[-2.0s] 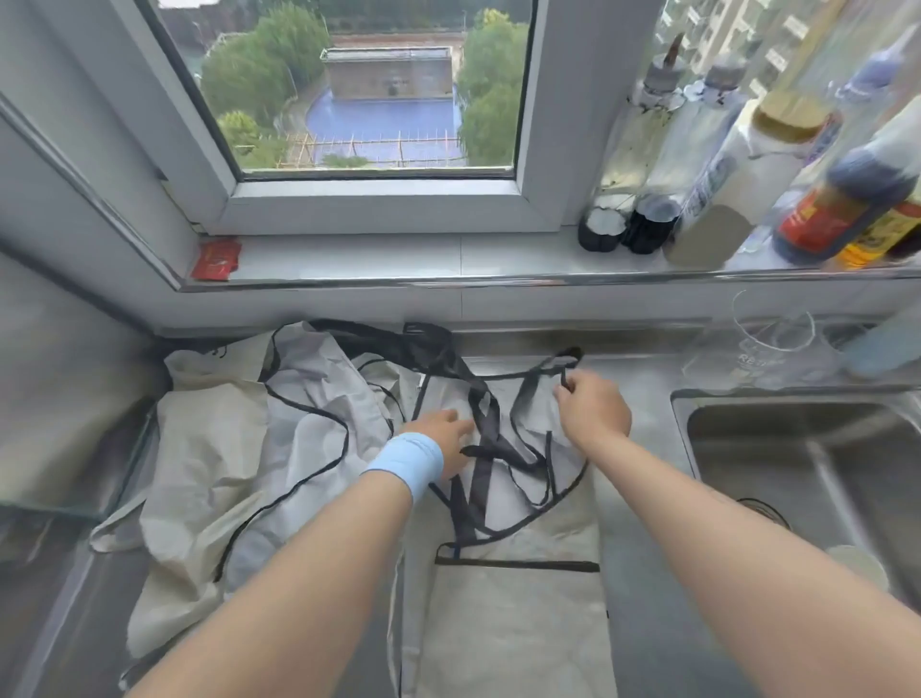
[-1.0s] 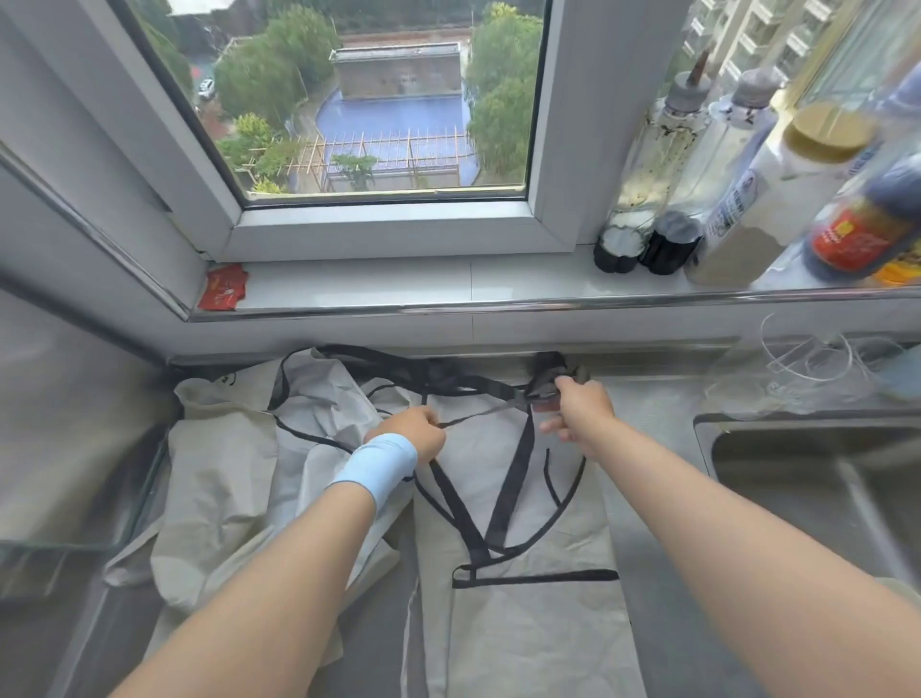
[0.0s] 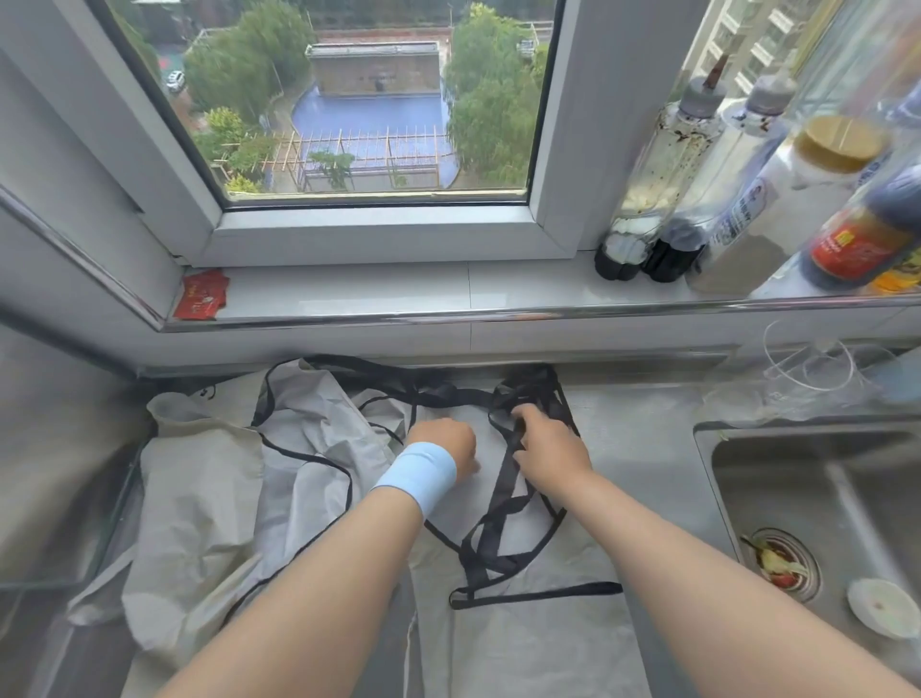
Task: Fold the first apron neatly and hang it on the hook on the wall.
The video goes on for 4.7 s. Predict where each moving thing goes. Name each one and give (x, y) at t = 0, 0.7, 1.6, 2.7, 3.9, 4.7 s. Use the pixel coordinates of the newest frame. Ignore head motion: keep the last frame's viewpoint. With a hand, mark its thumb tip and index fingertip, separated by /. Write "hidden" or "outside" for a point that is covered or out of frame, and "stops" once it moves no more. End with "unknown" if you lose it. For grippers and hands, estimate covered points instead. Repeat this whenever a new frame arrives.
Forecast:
beige apron with cartoon bear print and black straps: (521, 576) (526, 576) (534, 576) (510, 569) (538, 676) (551, 696)
left hand: (473, 456)/(462, 450) (511, 436)/(491, 427) (497, 418)/(496, 413) (406, 422)/(412, 395) outside (456, 641)/(464, 618)
right hand: (520, 448)/(514, 419) (569, 436)/(562, 387) (576, 433)/(559, 429) (530, 433)/(537, 410) outside (636, 632)/(630, 629)

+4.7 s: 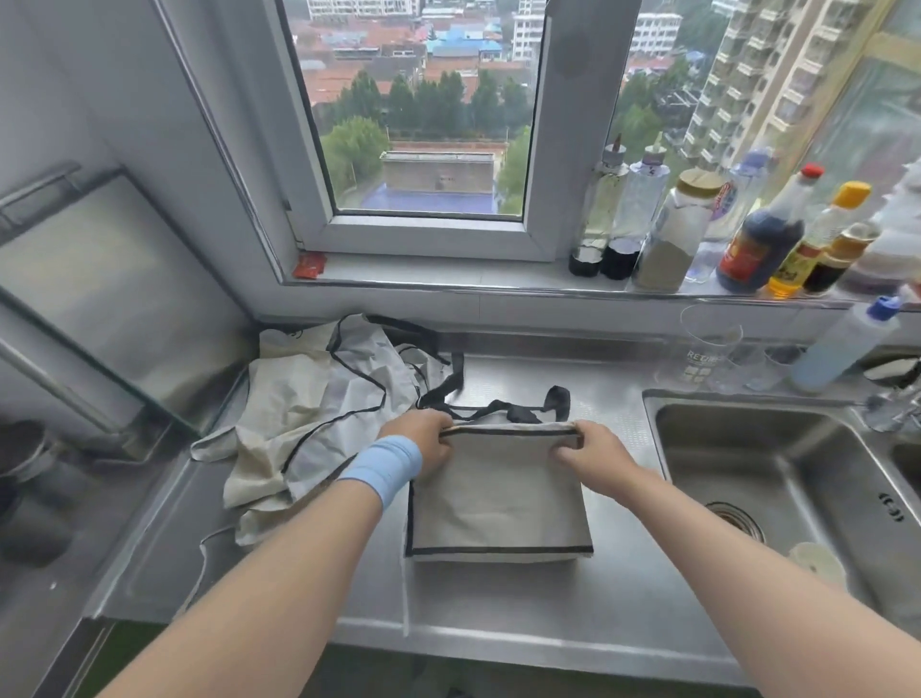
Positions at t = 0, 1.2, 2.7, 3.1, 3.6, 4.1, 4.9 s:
beige apron with cartoon bear print and black straps: (499, 486) (500, 461) (489, 476) (487, 460) (481, 463) (481, 461) (490, 463)
left hand: (443, 442)/(450, 438) (493, 471)/(497, 429) (441, 486)/(444, 483) (430, 451)/(429, 420) (459, 454)/(469, 436) (421, 448)/(441, 430) (486, 462)/(491, 430)
right hand: (558, 451)/(554, 448) (519, 458)/(504, 421) (550, 483)/(552, 488) (535, 438)/(547, 443) (491, 461)/(488, 436) (495, 468)/(491, 428) (496, 468)/(494, 434)

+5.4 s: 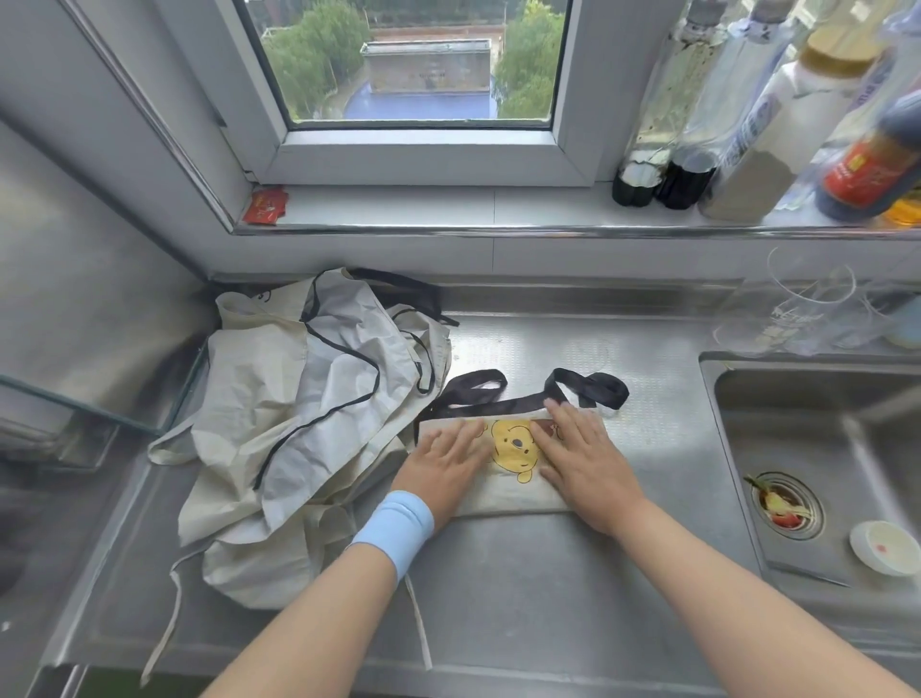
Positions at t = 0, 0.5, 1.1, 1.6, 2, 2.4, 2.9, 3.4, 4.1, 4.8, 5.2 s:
beige apron with cartoon bear print and black straps: (515, 463) (515, 446) (523, 433) (515, 441) (506, 442) (501, 438) (502, 429) (516, 425) (510, 435) (470, 494) (290, 438)
left hand: (452, 484)/(479, 451) (477, 499)/(484, 458) (469, 447)/(498, 419) (472, 459)/(470, 433) (472, 455)/(465, 431) (476, 463)/(464, 438) (454, 424)/(465, 417) (492, 456)/(502, 412) (474, 444)/(494, 431) (419, 538)/(433, 517) (276, 517)/(309, 508)
right hand: (544, 462)/(535, 430) (562, 470)/(561, 462) (563, 414)/(561, 410) (552, 441)/(537, 403) (567, 449)/(537, 440) (536, 450)/(546, 446) (537, 418)/(557, 412) (532, 438)/(530, 391) (544, 424)/(537, 418) (531, 490)/(543, 475) (421, 345)/(305, 229)

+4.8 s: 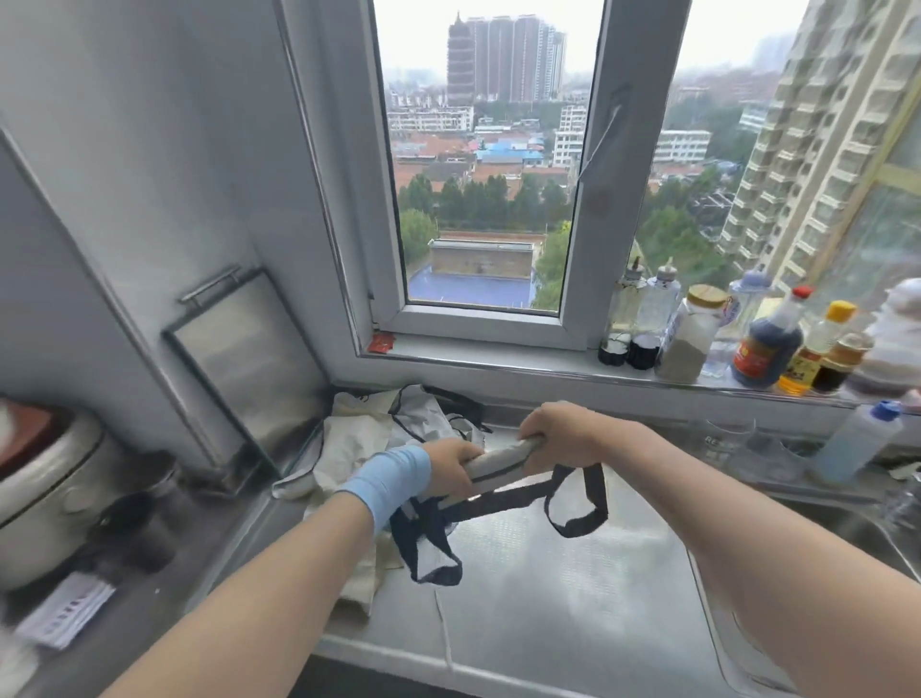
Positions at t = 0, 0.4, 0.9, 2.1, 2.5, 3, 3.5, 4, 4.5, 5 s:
beige apron with cartoon bear print and black straps: (498, 466) (444, 403) (353, 351) (358, 273) (362, 264) (297, 231) (285, 222) (339, 239) (339, 245) (325, 242)
left hand: (471, 487)/(479, 480) (438, 425)/(455, 413) (350, 373)/(345, 380) (371, 310)/(374, 297) (377, 238)/(380, 238) (301, 211)/(313, 220) (310, 222)/(301, 221) (332, 243)/(336, 238) (329, 216)/(339, 236) (301, 226)/(321, 233)
right hand: (527, 465)/(533, 459) (488, 384)/(460, 341) (390, 325)/(388, 303) (366, 276)/(345, 254) (339, 222)/(350, 219) (360, 248)/(356, 255) (330, 207)/(287, 191) (322, 189)/(300, 199) (358, 191)/(336, 187) (366, 305)/(357, 314)

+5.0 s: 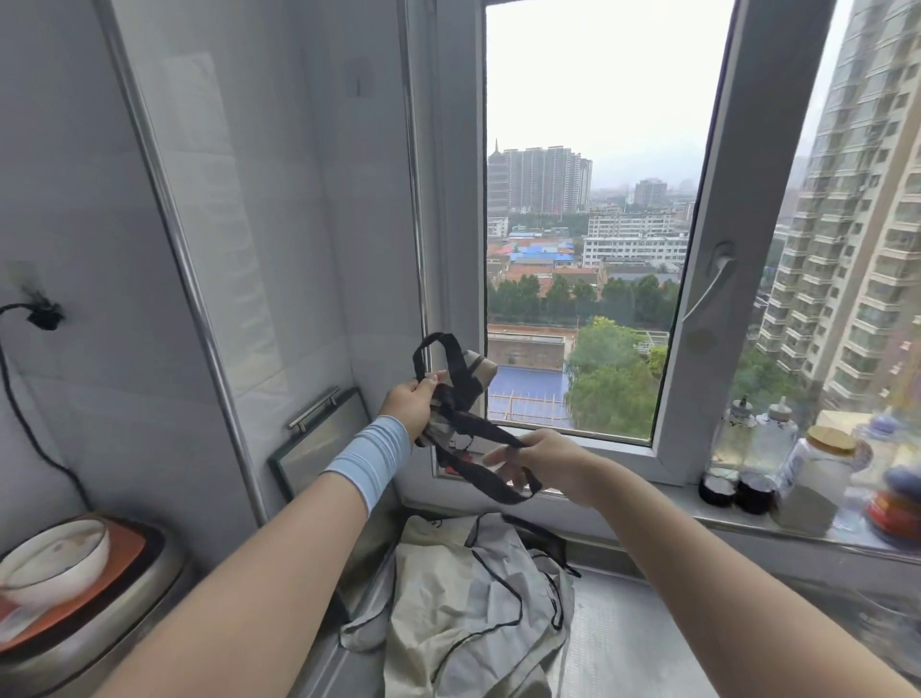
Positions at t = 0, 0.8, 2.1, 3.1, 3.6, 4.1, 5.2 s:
beige apron with cartoon bear print and black straps: (458, 391) (488, 453) (490, 465) (453, 488) (399, 426) (369, 333) (371, 165)
left hand: (434, 374)/(450, 380) (469, 414)/(477, 421) (482, 411)/(480, 435) (451, 467)/(449, 453) (381, 413)/(396, 405) (351, 247)/(357, 249) (341, 84)/(358, 81)
right hand: (497, 459)/(489, 468) (490, 429)/(488, 431) (498, 414)/(497, 422) (455, 380)/(452, 396) (393, 320)/(388, 343) (355, 230)/(356, 245) (362, 73)/(361, 78)

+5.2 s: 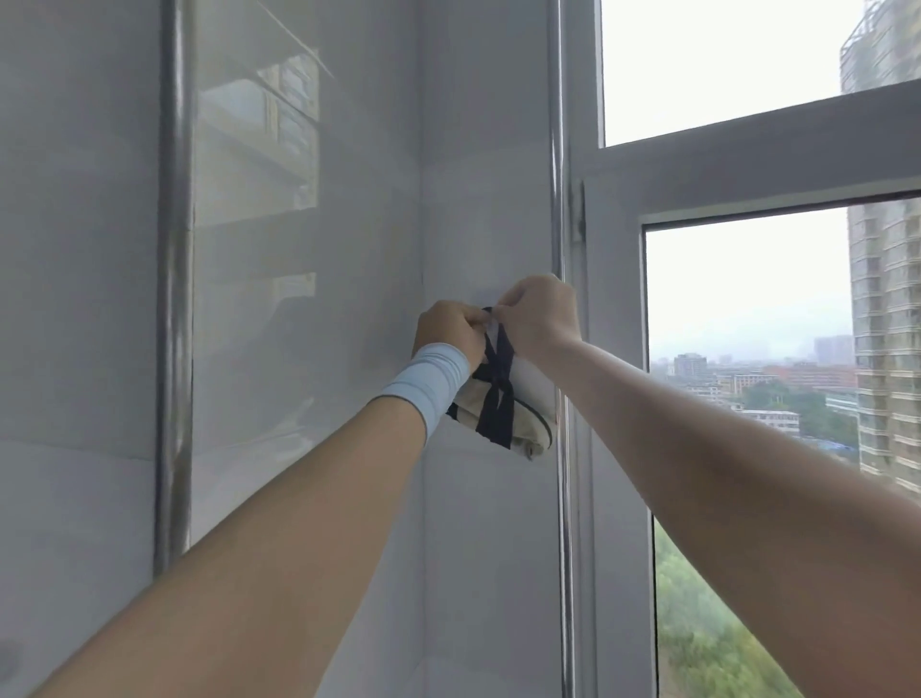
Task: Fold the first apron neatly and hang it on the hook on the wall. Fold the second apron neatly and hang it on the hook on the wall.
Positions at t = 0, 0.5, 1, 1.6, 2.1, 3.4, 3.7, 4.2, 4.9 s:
beige apron with cartoon bear print and black straps: (499, 414) (497, 444) (491, 447) (491, 469) (485, 465) (472, 458) (472, 458) hidden hidden
left hand: (473, 320)/(493, 315) (475, 374)/(472, 344) (463, 417)/(469, 446) (459, 477)/(471, 463) (439, 452)/(449, 433) outside outside outside outside
right hand: (502, 307)/(502, 314) (510, 353)/(495, 352) (511, 430)/(492, 427) (530, 471)/(504, 453) (510, 457)/(498, 439) outside outside outside outside

